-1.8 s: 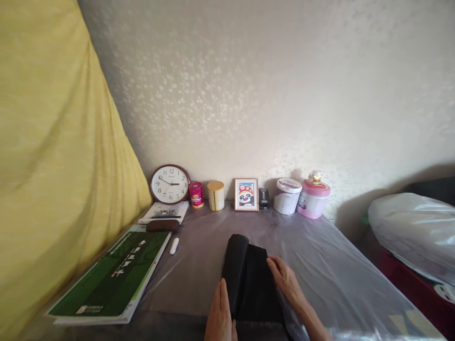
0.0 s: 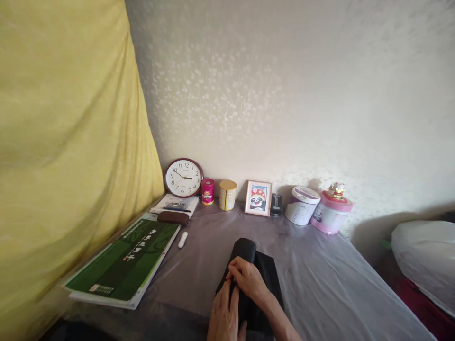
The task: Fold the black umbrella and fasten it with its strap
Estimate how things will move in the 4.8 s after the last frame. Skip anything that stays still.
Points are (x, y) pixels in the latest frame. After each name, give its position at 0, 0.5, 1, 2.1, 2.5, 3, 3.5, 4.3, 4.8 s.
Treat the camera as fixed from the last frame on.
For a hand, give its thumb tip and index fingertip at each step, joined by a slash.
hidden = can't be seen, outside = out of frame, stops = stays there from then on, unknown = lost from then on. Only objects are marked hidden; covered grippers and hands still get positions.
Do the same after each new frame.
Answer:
left hand: (237, 325)/(238, 287) (232, 328)/(234, 287) (233, 325)/(230, 283) (228, 337)/(228, 284) (227, 337)/(228, 285) (227, 332)/(223, 281) (231, 321)/(229, 285) (231, 322)/(228, 285) (235, 317)/(230, 285)
right hand: (232, 266)/(228, 271) (235, 263)/(228, 266) (244, 239)/(238, 240) (259, 267)/(258, 262) (238, 261)/(240, 255) (230, 268)/(227, 270) (230, 270)/(225, 274) (238, 245)/(232, 248) (273, 258)/(267, 258)

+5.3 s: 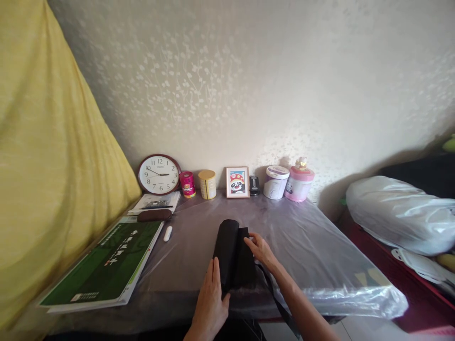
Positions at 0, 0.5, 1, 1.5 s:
right hand: (246, 238)/(246, 236) (232, 237)/(232, 230) (222, 241)/(223, 232) (221, 243)/(220, 235)

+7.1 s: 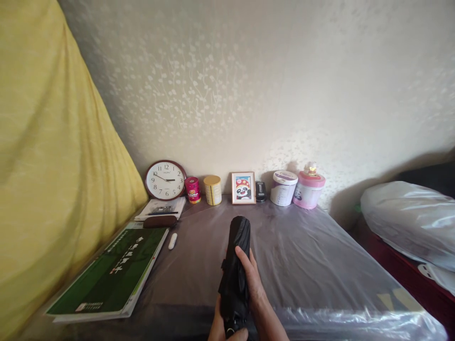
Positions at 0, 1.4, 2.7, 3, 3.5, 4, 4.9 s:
black folding umbrella: (235, 271) (230, 273) (230, 270) (229, 271) (223, 270) stops
right hand: (240, 248)/(234, 246) (229, 255)/(232, 247) (226, 257)/(229, 252) (229, 256)/(227, 254) (229, 262)/(234, 248) (234, 269)/(231, 271) (223, 257)/(223, 256)

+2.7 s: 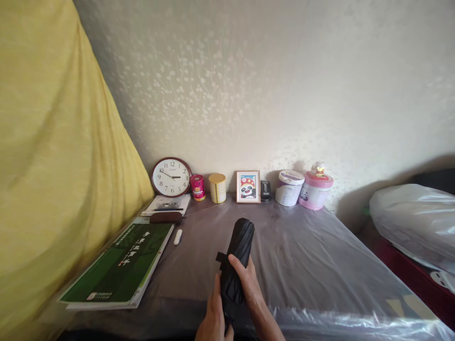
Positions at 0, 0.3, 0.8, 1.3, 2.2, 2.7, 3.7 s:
black folding umbrella: (235, 268) (234, 269) (228, 267) (227, 267) (227, 270) (224, 271) (229, 271)
left hand: (226, 326)/(217, 279) (236, 310)/(215, 272) (219, 300)/(221, 267) (219, 299)/(225, 269) (218, 306)/(216, 273) (211, 318)/(213, 278) (210, 318)/(216, 278)
right hand: (232, 255)/(234, 250) (235, 254)/(232, 251) (234, 259)/(239, 246) (239, 267)/(236, 269) (228, 255)/(228, 254) (227, 263)/(216, 257) (269, 259)/(265, 258)

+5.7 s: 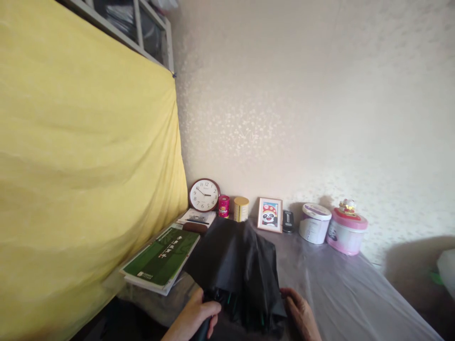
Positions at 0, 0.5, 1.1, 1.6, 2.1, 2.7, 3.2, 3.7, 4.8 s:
black folding umbrella: (236, 273) (244, 279) (253, 285) (264, 297) (268, 297) (266, 299) (270, 304) (269, 303) (266, 302)

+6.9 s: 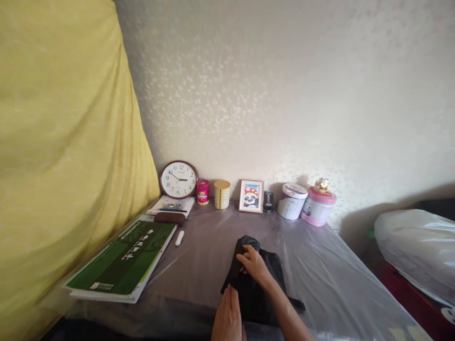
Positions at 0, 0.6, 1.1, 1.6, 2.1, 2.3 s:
left hand: (232, 326)/(234, 288) (243, 317)/(246, 287) (245, 317)/(242, 282) (238, 315)/(239, 281) (227, 304)/(236, 279) (230, 310)/(237, 278)
right hand: (238, 255)/(239, 248) (234, 262)/(229, 268) (235, 266)/(229, 269) (240, 255)/(233, 258) (256, 237)/(252, 239) (277, 249)/(274, 248)

